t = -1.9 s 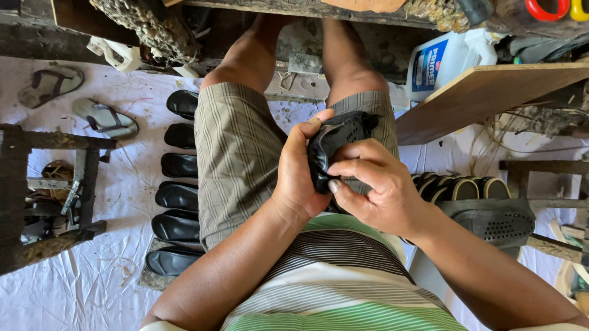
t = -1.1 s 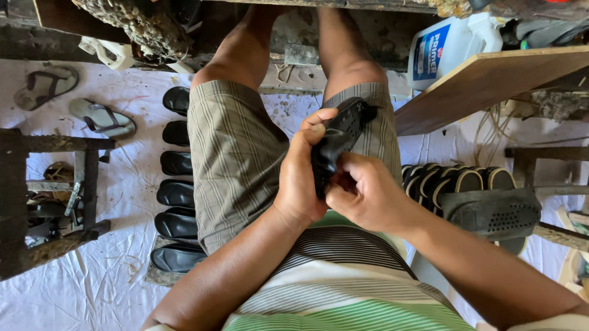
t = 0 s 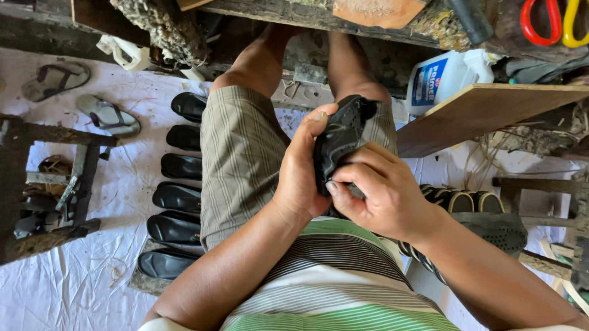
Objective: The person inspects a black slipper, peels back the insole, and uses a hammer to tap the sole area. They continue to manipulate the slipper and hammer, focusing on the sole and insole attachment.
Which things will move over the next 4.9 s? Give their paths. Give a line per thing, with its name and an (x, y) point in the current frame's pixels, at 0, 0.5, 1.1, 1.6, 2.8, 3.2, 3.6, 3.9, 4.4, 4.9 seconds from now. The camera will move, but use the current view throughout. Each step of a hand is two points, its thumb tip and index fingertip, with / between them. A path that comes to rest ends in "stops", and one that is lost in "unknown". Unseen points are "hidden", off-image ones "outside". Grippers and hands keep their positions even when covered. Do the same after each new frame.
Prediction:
black slipper sole: (341, 140) (333, 127) (334, 105) (330, 114) (329, 108) (336, 93) (334, 104) (340, 107) (333, 88) (327, 87)
left hand: (320, 122)/(332, 109) (314, 117)/(320, 99) (325, 103)/(336, 85) (311, 85)/(333, 97) (313, 93)/(351, 105) (324, 100)/(336, 86) (322, 101)/(336, 90) (321, 92)/(367, 100) (324, 108)/(330, 81) (320, 113)/(330, 82)
right hand: (330, 183)/(335, 179) (327, 173)/(333, 160) (333, 184)/(347, 181) (335, 177)/(349, 177) (340, 181)/(335, 165) (339, 179)/(347, 174) (339, 184)/(347, 168) (342, 184)/(353, 178) (341, 180)/(346, 162) (336, 173)/(350, 176)

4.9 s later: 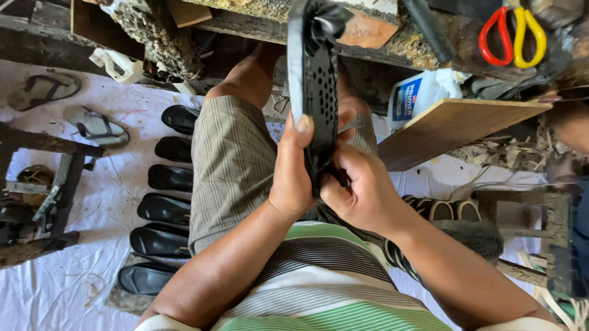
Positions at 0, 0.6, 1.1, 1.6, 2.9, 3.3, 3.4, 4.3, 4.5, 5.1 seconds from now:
black slipper sole: (315, 94) (319, 94) (336, 93) (401, 90) (226, 152) (233, 165) (231, 162) (228, 163) (235, 164) (240, 172)
hammer with dark handle: (422, 18) (422, 18) (422, 18) hidden (467, 35) (270, 156) (270, 131) (268, 162) (296, 155) (276, 129)
left hand: (308, 116)/(317, 91) (312, 122)/(319, 90) (322, 137)/(336, 101) (329, 122)/(359, 107) (177, 106)/(220, 101) (192, 108)/(219, 108) (190, 112)/(217, 113) (176, 115)/(202, 106) (185, 112)/(211, 107) (210, 115)/(230, 123)
right hand: (323, 173)/(337, 176) (322, 177)/(333, 168) (329, 180)/(340, 168) (402, 118)/(401, 98) (448, 43)/(446, 23) (284, 155)/(302, 154) (266, 161)/(283, 156) (270, 178)/(286, 175) (267, 167)/(279, 165) (274, 151)/(289, 150)

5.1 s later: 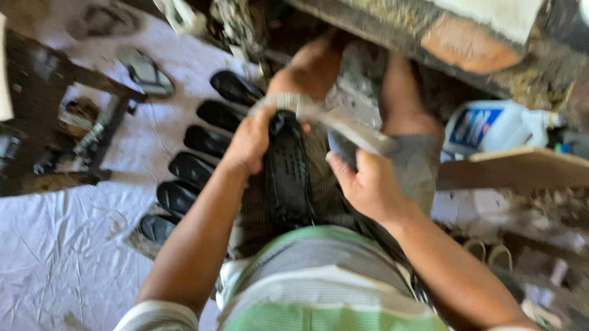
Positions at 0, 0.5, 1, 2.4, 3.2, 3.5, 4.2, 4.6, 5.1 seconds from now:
black slipper sole: (288, 170) (291, 170) (293, 172) (295, 167) (309, 156) (300, 152) (299, 153) (300, 145) (290, 174)
hammer with dark handle: (343, 143) (353, 139) (321, 126) (313, 187) (311, 159) (342, 141) (316, 144) (361, 139) (410, 135)
left hand: (275, 106)/(289, 117) (304, 130)/(304, 120) (313, 130)/(308, 119) (288, 105)/(306, 107) (306, 213)/(269, 168) (280, 167)/(269, 153) (270, 150)/(265, 146) (269, 146)/(265, 140) (281, 128)/(288, 114)
right hand: (332, 162)/(347, 164) (323, 141)/(335, 151) (313, 145)/(324, 139) (316, 207)/(328, 196) (316, 184)/(318, 158) (335, 172)/(338, 154) (325, 166)/(335, 155) (342, 166)/(353, 156) (376, 169)/(378, 155)

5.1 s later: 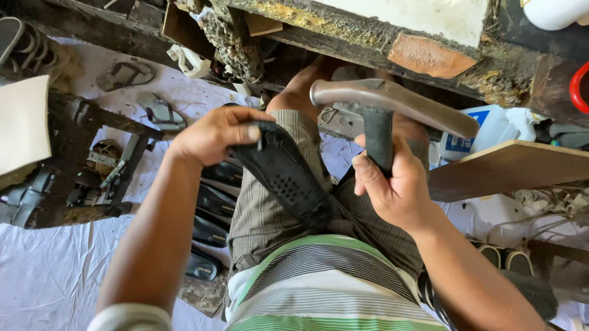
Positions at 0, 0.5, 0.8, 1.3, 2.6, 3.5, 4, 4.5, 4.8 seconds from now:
black slipper sole: (282, 174) (290, 181) (292, 179) (292, 181) (292, 177) (287, 128) (283, 127) (289, 128) (301, 119)
hammer with dark handle: (378, 124) (326, 161) (331, 154) (317, 132) (379, 179) (338, 154) (324, 130) (328, 148) (310, 156)
left hand: (269, 132)/(276, 121) (288, 136)/(294, 124) (294, 139)/(299, 124) (294, 133)/(303, 127) (300, 191)/(288, 165) (281, 145)/(262, 98) (272, 146)/(255, 117) (273, 146)/(260, 113) (271, 151)/(259, 119)
right hand: (354, 158)/(355, 146) (328, 174)/(336, 162) (327, 162)/(332, 157) (312, 156)/(320, 149) (357, 204)/(355, 198) (319, 158)/(329, 144) (324, 157)/(333, 146) (314, 161)/(322, 150) (299, 166)/(307, 152)

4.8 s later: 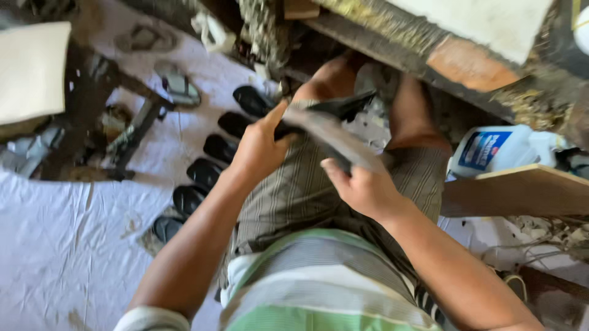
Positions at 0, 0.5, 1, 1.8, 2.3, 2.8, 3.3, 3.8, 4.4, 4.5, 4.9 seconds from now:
black slipper sole: (327, 110) (289, 116) (330, 123) (336, 112) (334, 102) (342, 101) (336, 110) (313, 126) (295, 131) stops
hammer with dark handle: (336, 149) (390, 114) (388, 125) (485, 119) (420, 114) (449, 112) (556, 122) (385, 139) (354, 133) (368, 131) (376, 130)
left hand: (291, 138)/(284, 104) (273, 126)/(266, 88) (320, 115)/(310, 67) (328, 121)/(330, 51) (360, 131)/(353, 63) (351, 118)/(374, 72) (333, 126)/(360, 82) (311, 132)/(319, 113) (276, 156)/(268, 136) (269, 153)/(265, 138) (272, 153)/(270, 140)
right hand: (324, 157)/(332, 144) (370, 153)/(358, 148) (381, 154)/(373, 153) (411, 160)/(408, 154) (401, 157)/(395, 155) (436, 154)/(428, 146) (435, 157)/(428, 145) (384, 166)/(382, 156) (351, 162)/(362, 154) (355, 161)/(362, 154) (350, 159)/(359, 150)

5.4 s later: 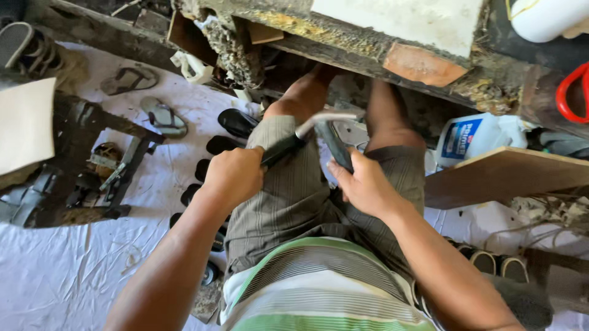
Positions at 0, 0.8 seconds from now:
black slipper sole: (280, 151) (284, 134)
hammer with dark handle: (331, 138) (317, 166)
right hand: (333, 165)/(339, 166) (303, 186)/(309, 173)

